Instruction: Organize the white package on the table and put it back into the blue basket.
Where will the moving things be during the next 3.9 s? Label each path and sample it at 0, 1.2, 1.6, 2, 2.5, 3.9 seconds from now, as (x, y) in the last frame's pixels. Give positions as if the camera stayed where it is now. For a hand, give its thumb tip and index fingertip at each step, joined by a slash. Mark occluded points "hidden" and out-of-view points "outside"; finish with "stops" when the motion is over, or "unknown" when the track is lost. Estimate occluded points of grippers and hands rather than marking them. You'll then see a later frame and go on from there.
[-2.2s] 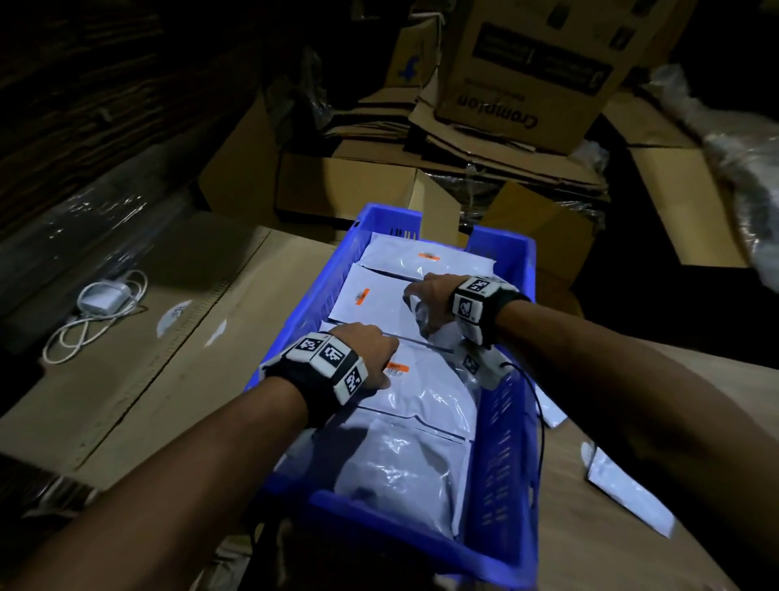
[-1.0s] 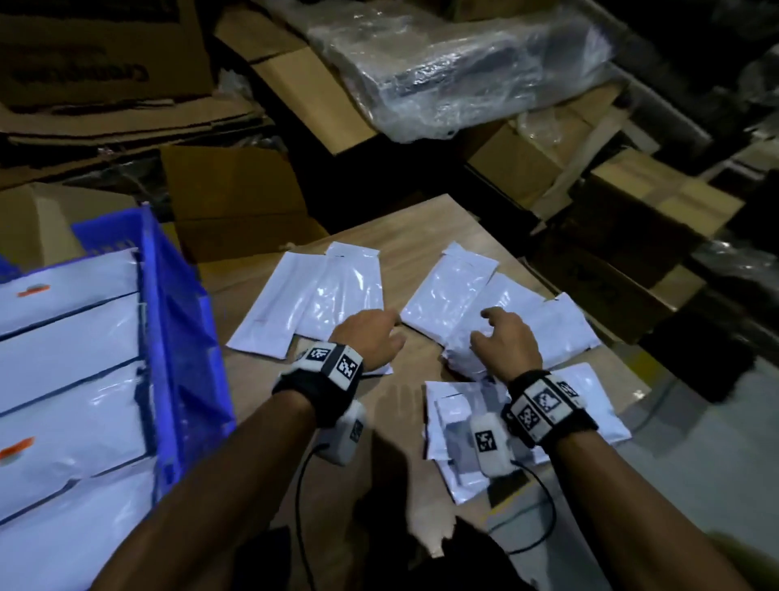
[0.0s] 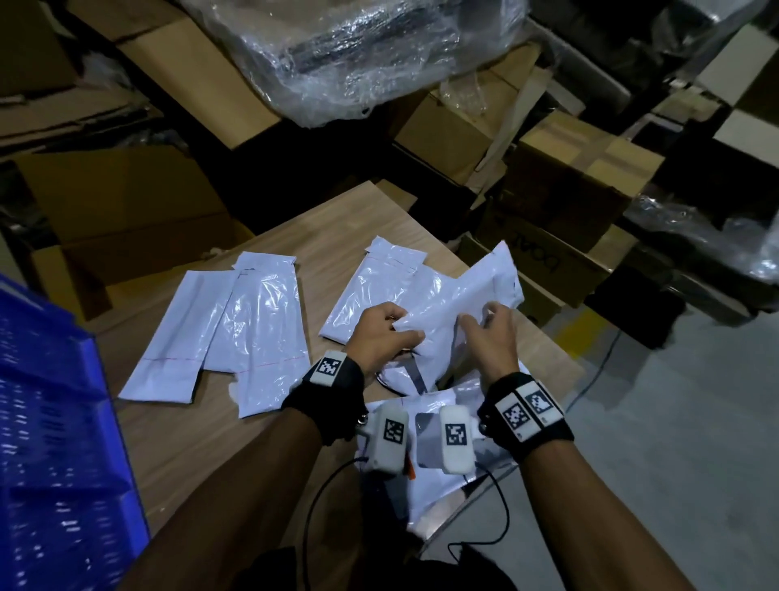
white package with orange label: (469, 311) (350, 277) (301, 254) (295, 261) (224, 371) outside
left hand: (420, 338)/(408, 324) (310, 346)/(305, 325) (275, 346)/(273, 316) (262, 349)/(262, 319) (153, 274)/(155, 260) outside
right hand: (461, 314)/(481, 303) (358, 300)/(361, 276) (313, 375)/(329, 285) (325, 372)/(336, 276) (311, 446)/(277, 370) (164, 434)/(156, 409)

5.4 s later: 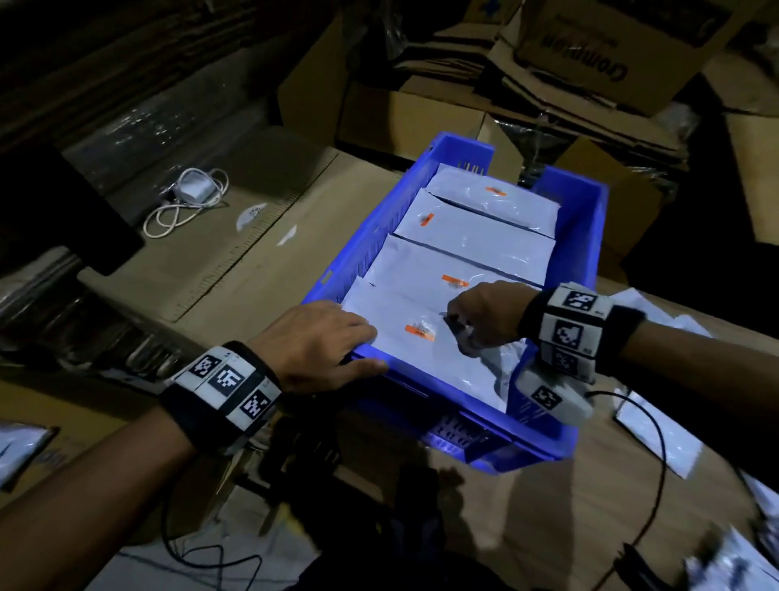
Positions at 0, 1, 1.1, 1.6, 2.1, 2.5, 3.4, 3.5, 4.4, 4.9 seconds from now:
white package with orange label: (426, 341) (392, 337) (389, 337) (442, 354) (446, 352) (457, 349) stops
white package with orange label: (660, 433) (660, 433) (660, 433) (660, 433) (660, 433) (660, 433) (660, 433) (660, 433) (752, 368) outside
left hand: (385, 360)/(356, 350) (328, 304)/(344, 259) (331, 303)/(344, 261) (421, 356)/(410, 334) (433, 370)/(417, 357) (457, 326)/(444, 309) (728, 387)/(713, 385) (689, 395)/(667, 393) (718, 390)/(722, 374) (777, 429)/outside
right hand: (475, 348)/(464, 336) (424, 371)/(360, 345) (423, 371)/(360, 346) (476, 297)/(424, 257) (465, 297)/(415, 270) (488, 290)/(462, 262) (754, 444)/(761, 436) (731, 441)/(739, 441) (767, 410)/(767, 403) outside

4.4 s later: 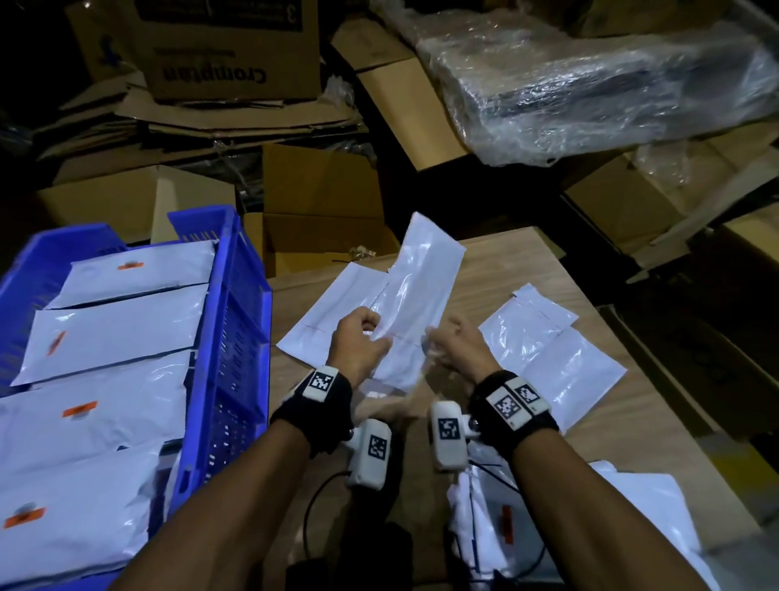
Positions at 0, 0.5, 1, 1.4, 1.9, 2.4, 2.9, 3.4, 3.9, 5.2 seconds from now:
white package with orange label: (414, 299) (460, 286) (454, 286) (433, 289) (384, 299) (380, 322) (333, 320) (183, 292) (131, 321) (165, 324)
left hand: (388, 340)/(381, 326) (408, 361)/(419, 335) (385, 336)/(359, 306) (350, 319)/(352, 300) (289, 277)/(299, 281) (278, 275)/(290, 303) (196, 272)/(201, 288) outside/(11, 314) (75, 355)/(50, 360) (108, 334)/(100, 315)
right hand: (427, 332)/(433, 322) (464, 295)/(473, 287) (470, 289)/(473, 277) (482, 284)/(485, 291) (470, 316)/(464, 304) (473, 291)/(465, 305) (397, 302)/(393, 306) (224, 273)/(216, 263) (163, 287)/(159, 289) (147, 299)/(149, 273)

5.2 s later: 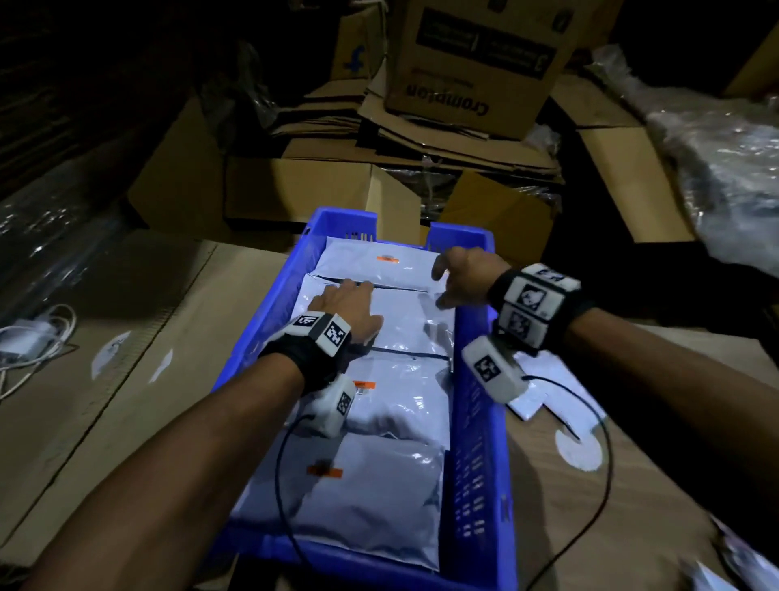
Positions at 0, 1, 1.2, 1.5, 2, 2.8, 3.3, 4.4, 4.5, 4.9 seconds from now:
white package with orange label: (389, 319) (369, 316) stops
white package with orange label: (529, 388) (529, 388) (529, 388) (529, 388) (604, 354) (683, 350) outside outside outside outside
left hand: (378, 320)/(366, 299) (440, 324)/(437, 303) (514, 316)/(508, 296) (622, 347)/(607, 334) (548, 408)/(535, 371) (578, 354)/(573, 345) (675, 404)/(662, 379) (580, 341)/(584, 361) (571, 338)/(569, 349) (565, 342)/(567, 347)
right hand: (439, 306)/(438, 280) (489, 368)/(487, 338) (529, 396)/(527, 373) (623, 445)/(621, 439) (598, 411)/(599, 388) (625, 381)/(624, 367) (740, 392)/(719, 373) (767, 434)/(753, 416) (768, 438)/(747, 421) (772, 427)/(742, 427)

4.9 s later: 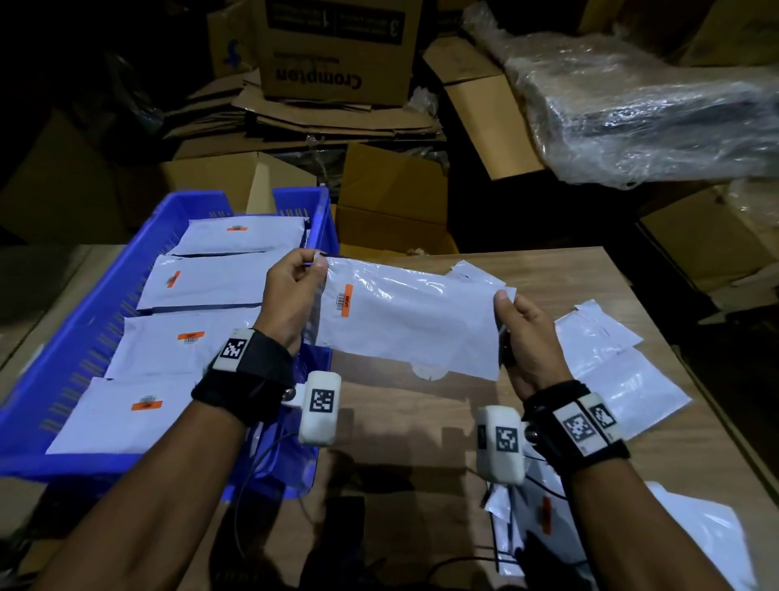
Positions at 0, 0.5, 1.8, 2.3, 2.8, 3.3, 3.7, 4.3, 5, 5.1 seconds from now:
white package with orange label: (410, 317) (389, 317) (168, 322) (161, 338) (150, 342) (162, 345) (181, 344) (234, 340) (229, 342) (226, 344)
left hand: (322, 255)/(329, 260) (298, 256)/(304, 255) (87, 403)/(106, 381) (82, 421)/(120, 425) (99, 423)/(117, 426) (103, 424)/(113, 431) (149, 347)/(171, 323) (220, 347)/(248, 325) (224, 345)/(258, 319) (224, 346)/(268, 317)
right hand: (499, 293)/(480, 298) (476, 294)/(458, 301) (233, 297)/(248, 288) (238, 328)/(242, 317) (212, 353)/(183, 311) (220, 356)/(187, 320) (258, 298)/(261, 267) (276, 325)/(295, 307) (272, 323)/(294, 299) (273, 321)/(292, 295)

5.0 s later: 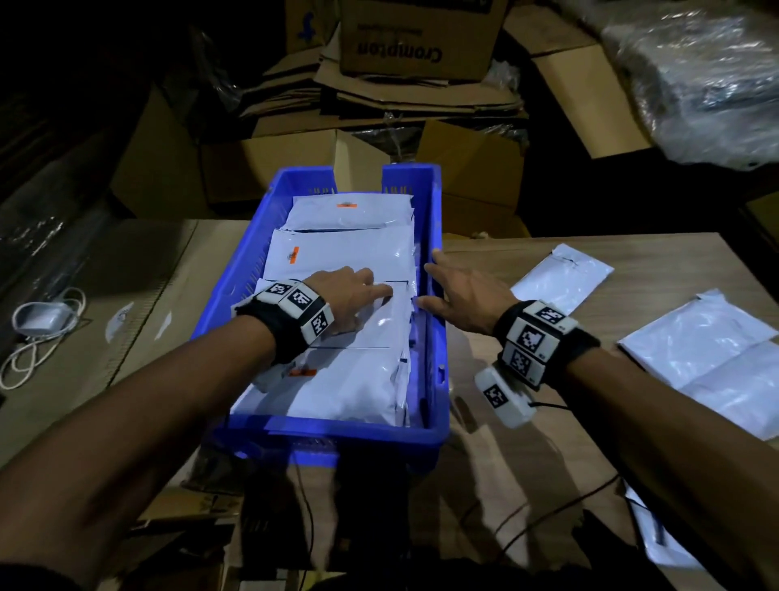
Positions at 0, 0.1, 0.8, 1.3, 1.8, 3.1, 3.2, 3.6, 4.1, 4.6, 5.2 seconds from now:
white package with orange label: (739, 390) (739, 390) (739, 390) (739, 390) (739, 390) outside outside outside outside (735, 301) (721, 305)
left hand: (357, 320)/(386, 295) (358, 321)/(398, 294) (367, 314)/(401, 287) (344, 321)/(354, 286) (405, 277)/(404, 263) (712, 413)/(674, 381) (722, 410)/(698, 395) (769, 367)/(764, 328) (640, 309)/(691, 282) (620, 301)/(626, 256) (607, 284)/(600, 283)
right hand: (416, 299)/(429, 276) (418, 297)/(427, 272) (425, 288)/(427, 264) (424, 289)/(427, 265) (468, 305)/(467, 289) (762, 418)/(769, 419) (777, 416)/outside outside outside outside outside/(778, 337)

